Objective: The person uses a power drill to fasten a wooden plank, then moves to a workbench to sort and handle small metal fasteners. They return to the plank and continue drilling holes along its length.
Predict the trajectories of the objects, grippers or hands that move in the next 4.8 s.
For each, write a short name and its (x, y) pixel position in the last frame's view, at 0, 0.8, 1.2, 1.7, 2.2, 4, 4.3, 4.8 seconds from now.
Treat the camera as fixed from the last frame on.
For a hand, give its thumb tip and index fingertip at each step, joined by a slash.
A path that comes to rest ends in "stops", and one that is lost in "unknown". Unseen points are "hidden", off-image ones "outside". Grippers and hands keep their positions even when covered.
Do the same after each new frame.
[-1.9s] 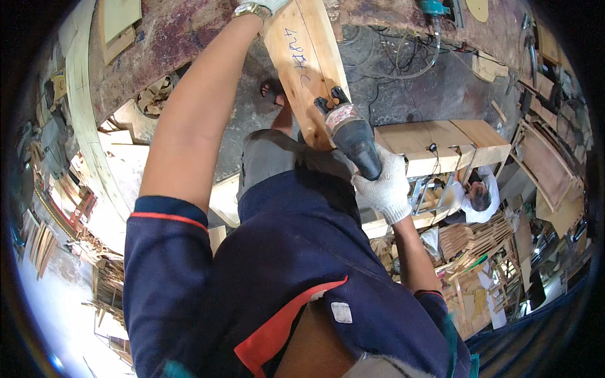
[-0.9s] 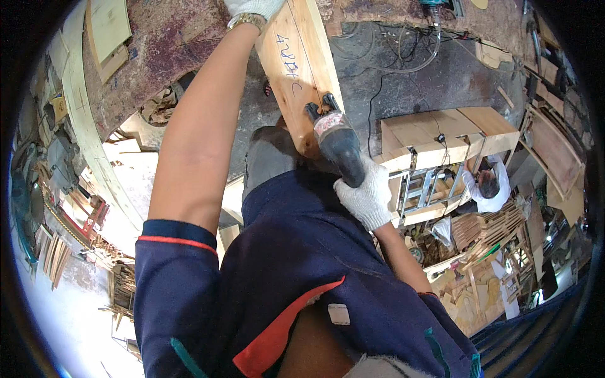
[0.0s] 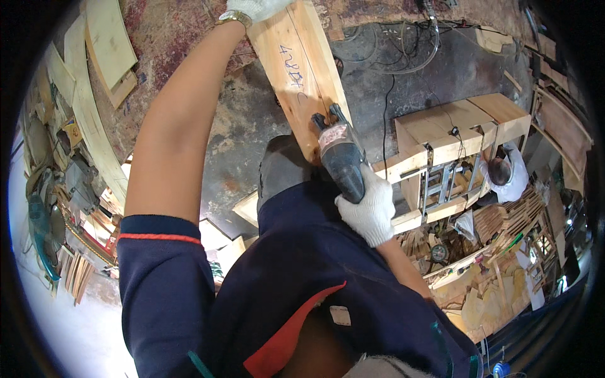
black corded jigsaw with red-and-white label: (339, 152) (339, 148) (333, 150) (331, 152) (340, 139) (340, 142) (337, 140) (335, 137)
left hand: outside outside (277, 2)/outside outside outside outside stops
right hand: (338, 190)/(350, 171) (340, 190)/(349, 169) (334, 192)/(343, 172) (331, 195)/(340, 174) (344, 185)/(353, 164) (342, 186)/(352, 166) (337, 183)/(346, 162) (331, 181)/(341, 163)

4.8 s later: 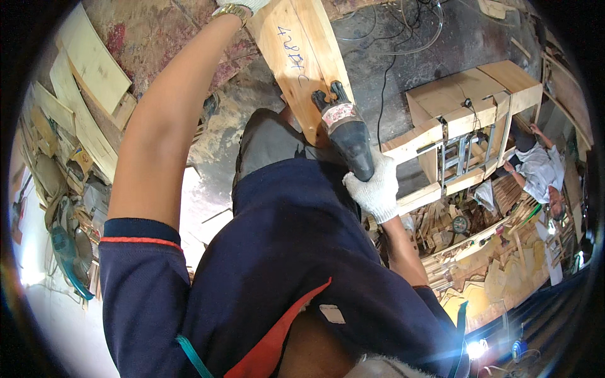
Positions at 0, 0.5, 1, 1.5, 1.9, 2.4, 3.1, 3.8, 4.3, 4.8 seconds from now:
black corded jigsaw with red-and-white label: (346, 129) (344, 129) (341, 125) (339, 123) (338, 120) (336, 114) (334, 111) (333, 106) (333, 102) (331, 96)
long wooden plank with blue markings: (296, 45) (295, 41) (294, 38) (293, 36) (292, 36) (293, 30) (289, 27) (291, 26) (289, 29) (290, 23)
right hand: (347, 174)/(355, 155) (342, 176)/(353, 152) (338, 173)/(349, 158) (337, 171)/(348, 153) (336, 169)/(347, 150) (332, 161)/(351, 137) (328, 163)/(352, 129) (328, 160)/(344, 131) (330, 156)/(343, 136) (323, 152)/(338, 131)

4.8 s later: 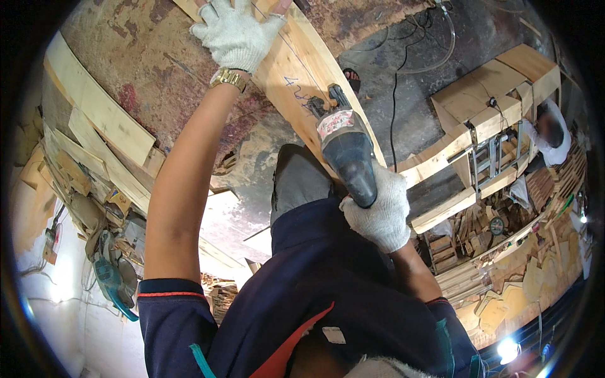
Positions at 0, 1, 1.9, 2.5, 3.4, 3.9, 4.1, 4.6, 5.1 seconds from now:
black corded jigsaw with red-and-white label: (345, 142) (335, 128) (362, 174) (361, 172) (358, 169) (355, 168) (354, 166) (353, 165) (353, 161)
long wooden plank with blue markings: (291, 64) (282, 53) (303, 89) (302, 88) (301, 88) (297, 85) stops
right hand: (344, 200)/(356, 177) (332, 178)/(350, 160) (364, 217)/(373, 202) (363, 217)/(370, 200) (358, 216)/(365, 196) (355, 214)/(365, 196) (353, 212)/(364, 195) (353, 212)/(362, 193) (352, 211)/(362, 188)

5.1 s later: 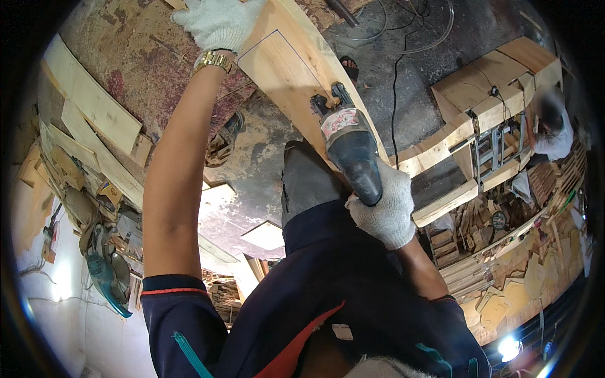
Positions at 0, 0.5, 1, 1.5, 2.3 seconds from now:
black corded jigsaw with red-and-white label: (350, 141) (346, 136) (341, 133) (338, 129) (337, 120)
right hand: (349, 196)/(360, 170) (348, 192)/(358, 170) (349, 188)/(354, 165) (346, 186)/(352, 162) (338, 185)/(349, 156)

